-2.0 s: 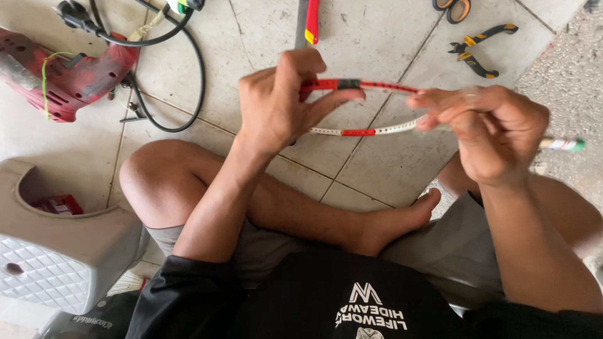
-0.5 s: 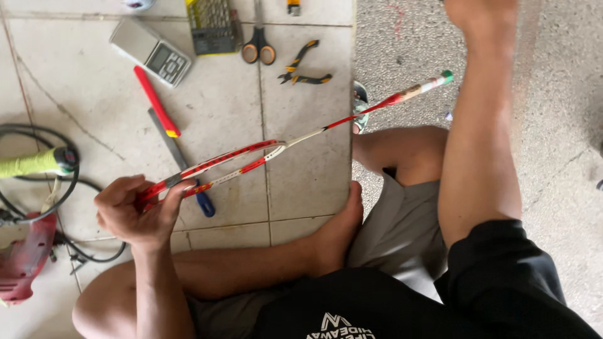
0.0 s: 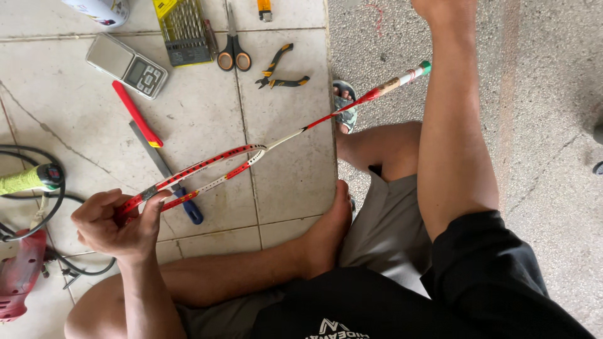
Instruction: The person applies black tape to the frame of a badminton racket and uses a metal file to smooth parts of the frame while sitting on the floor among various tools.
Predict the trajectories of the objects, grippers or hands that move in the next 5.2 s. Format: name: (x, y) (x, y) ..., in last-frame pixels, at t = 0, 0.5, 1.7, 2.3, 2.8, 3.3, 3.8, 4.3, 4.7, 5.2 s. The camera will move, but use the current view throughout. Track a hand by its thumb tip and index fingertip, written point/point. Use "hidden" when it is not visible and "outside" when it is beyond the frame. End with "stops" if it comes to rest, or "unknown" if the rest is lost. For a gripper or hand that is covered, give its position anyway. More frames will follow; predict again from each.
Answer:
red and white badminton racket: (259, 152) (257, 154) (226, 238) (292, 225) (340, 200) (463, 143) (452, 174) (405, 188) (405, 179) (404, 153)
flat metal file with blue handle: (163, 168) (163, 168) (154, 165) (333, 50) (369, 64) (501, 101) (502, 128) (415, 112) (408, 122) (378, 132)
left hand: (165, 202)/(113, 200) (180, 200)/(123, 196) (203, 255)/(193, 252) (227, 241)/(217, 245) (252, 234)/(239, 242) (402, 197)/(392, 205) (381, 212)/(395, 209) (323, 134)/(328, 128) (339, 119)/(340, 120) (335, 117)/(340, 116)
right hand: (507, 25)/(521, 37) outside (162, 196)/(186, 190) (353, 73)/(349, 52) (387, 95)/(389, 79) (470, 134)/(453, 113) (478, 152)/(454, 138) (404, 133)/(407, 149) (398, 140)/(399, 157) (368, 164)/(390, 138)

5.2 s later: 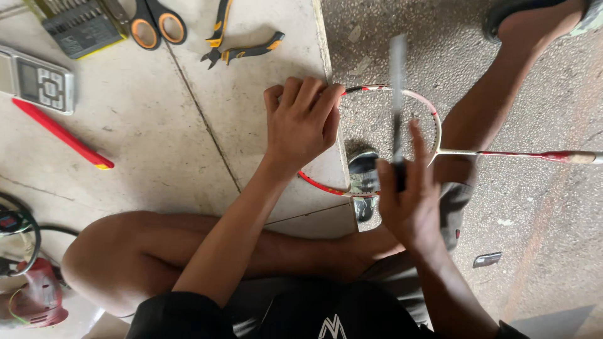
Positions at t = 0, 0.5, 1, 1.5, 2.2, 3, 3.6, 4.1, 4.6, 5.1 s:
red and white badminton racket: (438, 149) (430, 143) (427, 138) (427, 138) (432, 137) (428, 142) (428, 142) (427, 141) (431, 131) (431, 140)
flat metal file with blue handle: (398, 122) (360, 113) (352, 76) (382, 109) (360, 64) (345, 64) (356, 87) (369, 115) (367, 58) (357, 97)
left hand: (332, 97)/(339, 93) (323, 96)/(340, 91) (323, 95)/(336, 91) (322, 93)/(337, 91) (327, 92)/(339, 89) (325, 91)/(336, 92) (321, 93)/(337, 91) stops
right hand: (384, 165)/(418, 126) (372, 165)/(363, 131) (365, 143)/(359, 107) (382, 164)/(390, 135) (369, 117)/(370, 89) (360, 113)/(355, 81) (367, 141)/(364, 109) (380, 165)/(379, 137) (375, 112)/(372, 79) (374, 153)/(361, 118)

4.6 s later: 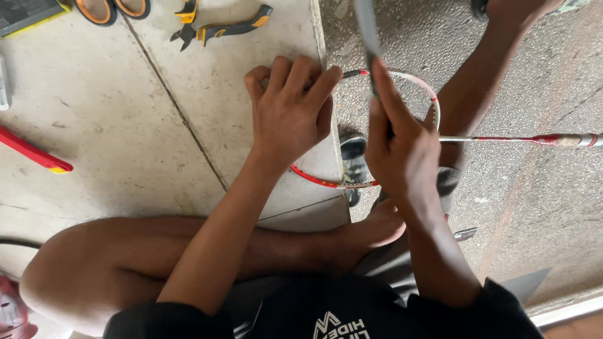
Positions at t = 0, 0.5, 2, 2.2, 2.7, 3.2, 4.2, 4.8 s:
red and white badminton racket: (437, 122) (437, 132) (434, 141) (437, 143) (449, 147) (393, 156) (456, 130) (468, 139)
flat metal file with blue handle: (369, 40) (354, 84) (334, 121) (312, 69) (354, 166) (413, 174) (367, 185) (356, 109)
left hand: (315, 85)/(333, 77) (317, 83)/(334, 79) (306, 140)/(296, 146) (305, 142)/(296, 147) (317, 163)/(304, 164) (308, 182)/(310, 181) (308, 175)/(294, 179) (306, 186)/(288, 196)
right hand: (376, 101)/(375, 65) (372, 145)/(359, 107) (351, 188)/(351, 162) (342, 163)/(337, 125) (367, 235)/(373, 209) (401, 257)/(423, 240) (382, 261)/(389, 235) (378, 223)/(386, 172)

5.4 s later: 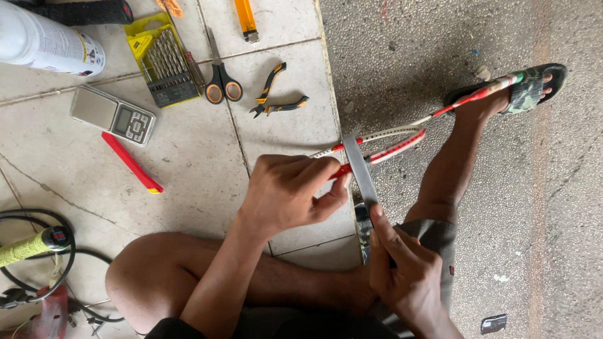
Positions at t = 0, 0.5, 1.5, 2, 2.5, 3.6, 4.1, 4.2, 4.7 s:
red and white badminton racket: (416, 128) (415, 137) (416, 141) (419, 135) (413, 128) (413, 125) (397, 76) (383, 65) (380, 74)
flat metal file with blue handle: (363, 179) (394, 186) (361, 181) (402, 176) (357, 169) (340, 143) (409, 207) (401, 210) (367, 194)
left hand: (341, 174)/(331, 182) (336, 172)/(326, 180) (334, 175)/(329, 177) (334, 175)/(323, 186) (339, 180)/(330, 187) (331, 176)/(318, 186) (346, 166)/(337, 170) (338, 166)/(338, 169) (331, 164)/(323, 178)
right hand: (373, 236)/(378, 211) (399, 251)/(408, 223) (375, 240)/(376, 210) (406, 244)/(416, 214) (370, 229)/(372, 202) (364, 209)/(360, 174) (413, 269)/(423, 240) (407, 267)/(415, 242) (380, 244)/(382, 225)

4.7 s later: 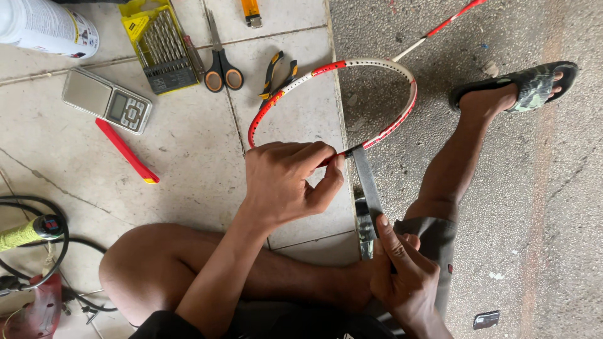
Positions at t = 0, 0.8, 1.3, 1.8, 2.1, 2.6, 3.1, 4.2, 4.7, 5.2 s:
red and white badminton racket: (390, 64) (399, 73) (400, 79) (398, 80) (394, 74) (398, 71) (401, 71) (408, 82) (416, 71) (405, 80)
flat metal file with blue handle: (369, 190) (389, 189) (341, 117) (362, 189) (341, 127) (365, 195) (343, 162) (356, 184) (388, 157) (384, 146)
left hand: (335, 158)/(325, 173) (335, 161)/(324, 179) (336, 166)/(323, 179) (332, 163)/(321, 179) (326, 163)/(317, 180) (324, 155)/(301, 175) (328, 157)/(302, 179) (335, 168)/(315, 185) (346, 164)/(334, 175) (342, 139)/(347, 135)
right hand: (380, 241)/(384, 222) (394, 244)/(400, 221) (360, 182)/(359, 153) (373, 240)/(376, 217) (364, 193)/(354, 164) (382, 248)/(383, 226) (364, 214)/(363, 191) (373, 233)/(373, 212) (390, 214)/(390, 186) (389, 178)/(390, 173)

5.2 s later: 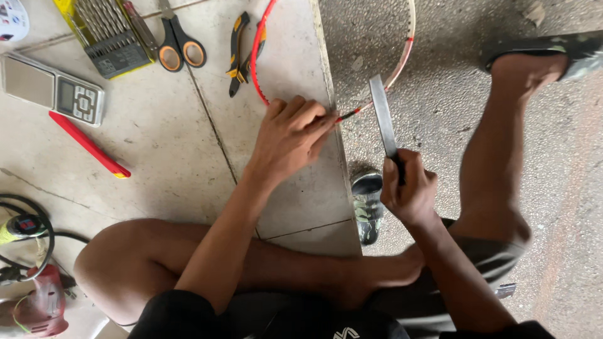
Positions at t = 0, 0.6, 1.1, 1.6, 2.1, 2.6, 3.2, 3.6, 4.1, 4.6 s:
red and white badminton racket: (409, 42) (427, 54) (396, 63) (382, 78) (384, 77) (384, 76) (390, 70) (384, 76) stops
flat metal file with blue handle: (385, 124) (401, 131) (370, 132) (349, 116) (382, 115) (348, 102) (380, 85) (366, 134) (351, 105) (374, 92)
left hand: (331, 121)/(336, 115) (341, 120)/(336, 123) (326, 107)/(327, 111) (327, 105)/(330, 111) (327, 105)/(330, 110) (327, 107)/(328, 111) (326, 105)/(330, 109) (325, 105)/(329, 108) (326, 104)/(328, 108) (319, 108)/(329, 110)
right hand: (390, 163)/(392, 156) (399, 163)/(395, 160) (380, 162)/(378, 147) (367, 145)/(359, 130) (390, 156)/(387, 139) (364, 142)/(360, 123) (386, 136)/(391, 109) (381, 173)/(377, 155) (363, 149)/(358, 129) (382, 149)/(384, 123)

